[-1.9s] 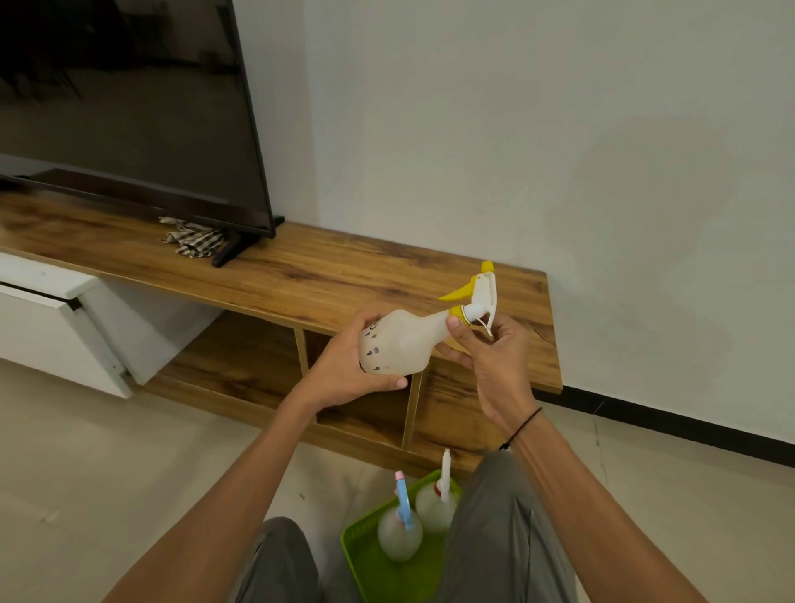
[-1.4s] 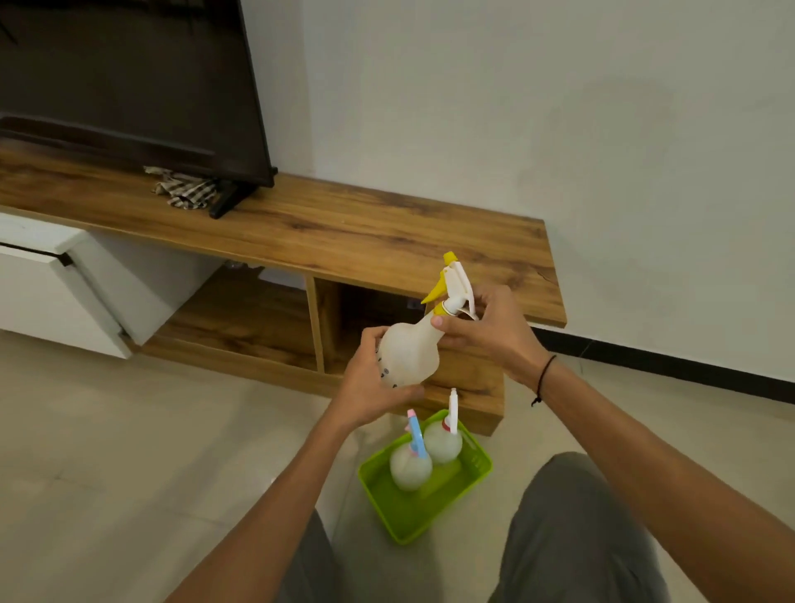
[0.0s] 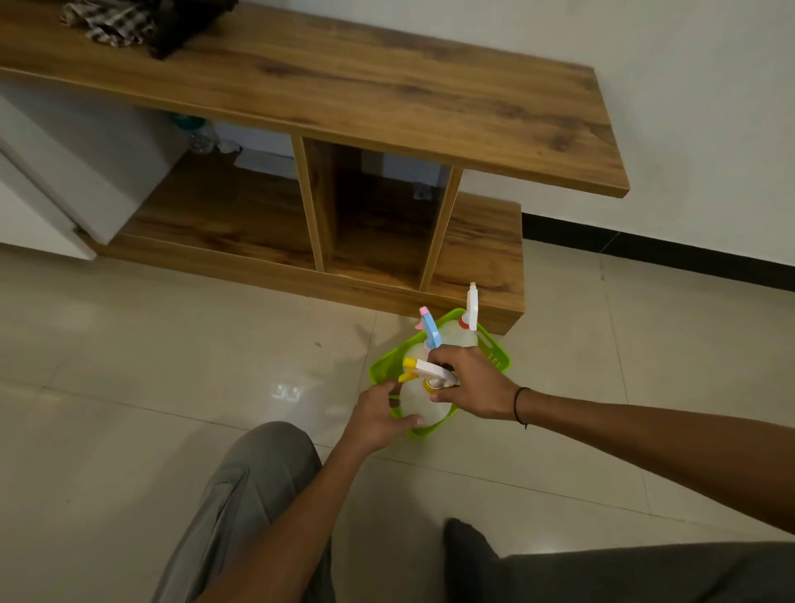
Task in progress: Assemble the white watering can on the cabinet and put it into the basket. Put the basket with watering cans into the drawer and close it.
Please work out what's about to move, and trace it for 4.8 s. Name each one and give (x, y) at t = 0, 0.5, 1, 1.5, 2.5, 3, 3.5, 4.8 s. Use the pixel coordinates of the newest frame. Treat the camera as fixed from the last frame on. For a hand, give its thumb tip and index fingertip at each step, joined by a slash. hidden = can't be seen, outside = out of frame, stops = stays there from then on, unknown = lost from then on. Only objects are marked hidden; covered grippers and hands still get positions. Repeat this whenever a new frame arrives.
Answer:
white spray bottle with yellow nozzle: (425, 392) (418, 402) (423, 400) (422, 404) (397, 398) (98, 178) hidden hidden
green plastic basket: (429, 370) (429, 370) (438, 370) (443, 375) (439, 363) outside hidden hidden
left hand: (423, 421)/(410, 386) (392, 416)/(395, 394) (395, 389)/(372, 389) (397, 389)/(379, 379) (379, 398)/(360, 370) (46, 299)/(96, 217) unknown
right hand: (431, 395)/(438, 378) (432, 406)/(434, 396) (450, 401)/(440, 376) (488, 370)/(501, 345) (502, 356)/(491, 338) (566, 205)/(522, 172) unknown

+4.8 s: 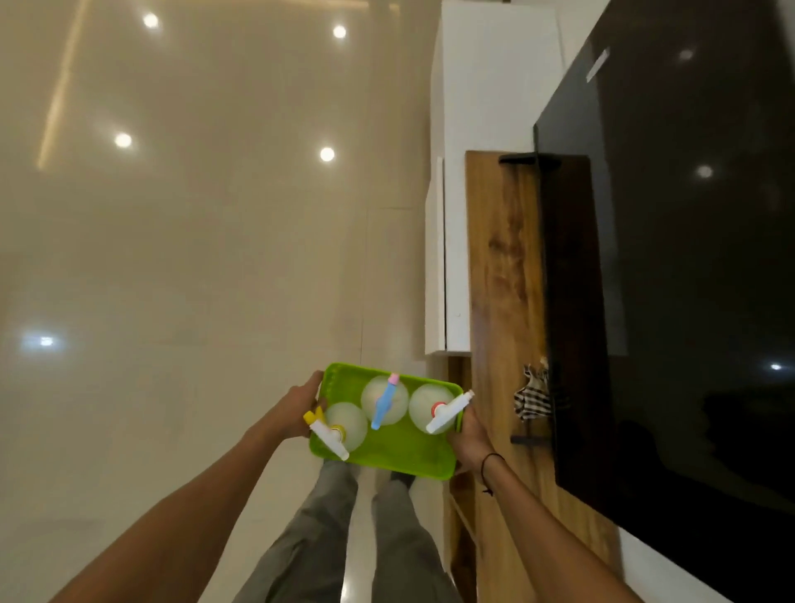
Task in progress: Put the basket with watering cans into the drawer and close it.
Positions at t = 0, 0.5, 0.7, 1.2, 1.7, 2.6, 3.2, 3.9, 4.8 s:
white spray bottle with yellow nozzle: (340, 429) (350, 409) (354, 398) stops
green plastic basket: (386, 425) (378, 395) (378, 387) stops
white drawer: (435, 259) (435, 259) (435, 259) (435, 259) (435, 259) (442, 249) (426, 252) (419, 250) (409, 247)
left hand: (325, 406)/(324, 383) (335, 397)/(335, 386) (342, 385)/(341, 375) (348, 388)/(346, 375) (333, 378)/(338, 367) (388, 323)/(387, 317) (378, 317)/(373, 298) (354, 316)/(350, 295) (325, 315)/(323, 313)
right hand: (436, 426)/(452, 395) (415, 395)/(419, 377) (410, 388)/(415, 371) (412, 387)/(412, 374) (432, 385)/(430, 373) (410, 370)/(412, 354) (383, 367)/(375, 349) (362, 365)/(354, 349) (342, 362)/(334, 346)

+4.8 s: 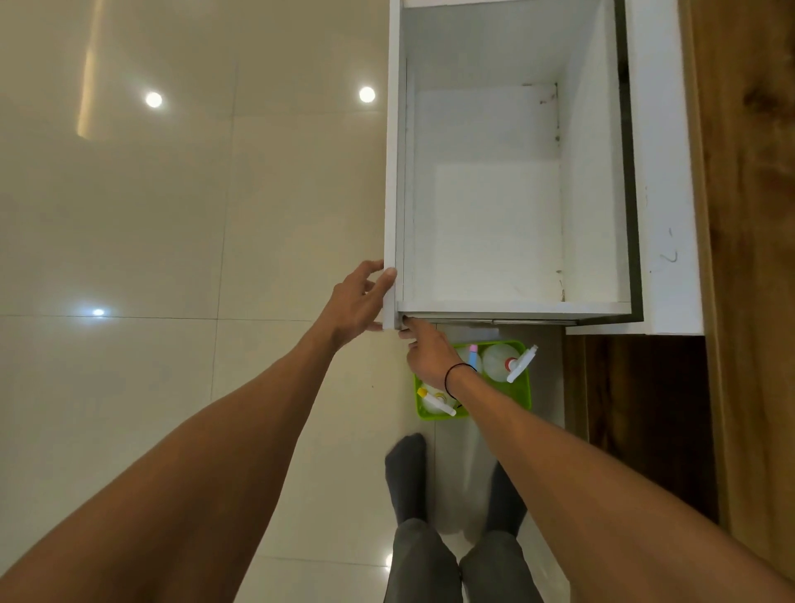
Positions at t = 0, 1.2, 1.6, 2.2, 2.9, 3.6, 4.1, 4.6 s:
white spray bottle with yellow nozzle: (436, 400) (436, 400) (436, 400) (444, 424) (443, 420) (469, 158) (495, 49) (487, 74)
green plastic basket: (478, 380) (478, 380) (472, 389) (487, 417) (531, 413) (538, 204) (523, 113) (503, 126)
white drawer: (503, 168) (480, 205) stops
left hand: (390, 267)/(386, 265) (411, 381)/(404, 372) (418, 372)/(419, 373) (422, 389)/(430, 401) (412, 350)/(430, 374) (450, 69)/(469, 117) (475, 125)/(450, 67) (459, 157)/(454, 120)
right hand: (422, 353)/(404, 324) (527, 396)/(538, 388) (524, 394)/(520, 364) (551, 412)/(553, 388) (643, 407)/(635, 380) (587, 290)/(592, 273) (520, 210)/(531, 208) (492, 208)/(505, 206)

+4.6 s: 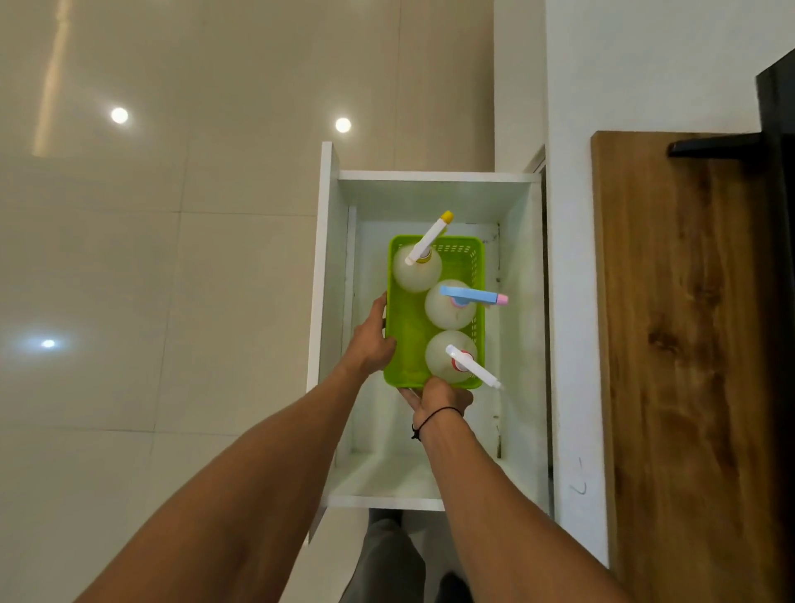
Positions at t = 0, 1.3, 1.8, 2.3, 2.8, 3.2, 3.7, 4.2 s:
white drawer: (429, 338) (429, 338) (433, 337) (472, 340) (492, 329) (517, 328) (545, 342) outside
left hand: (392, 336)/(389, 292) (367, 317)/(371, 310) (305, 352)/(319, 356) (390, 360)/(426, 373) (441, 377)/(474, 387) (511, 394)/(521, 402) (542, 429)/(550, 447) outside
right hand: (424, 386)/(439, 376) (410, 396)/(416, 383) (375, 394)/(367, 376) (411, 387)/(413, 374) (459, 427)/(468, 394) (515, 434)/(504, 378) (544, 476)/(534, 411) outside

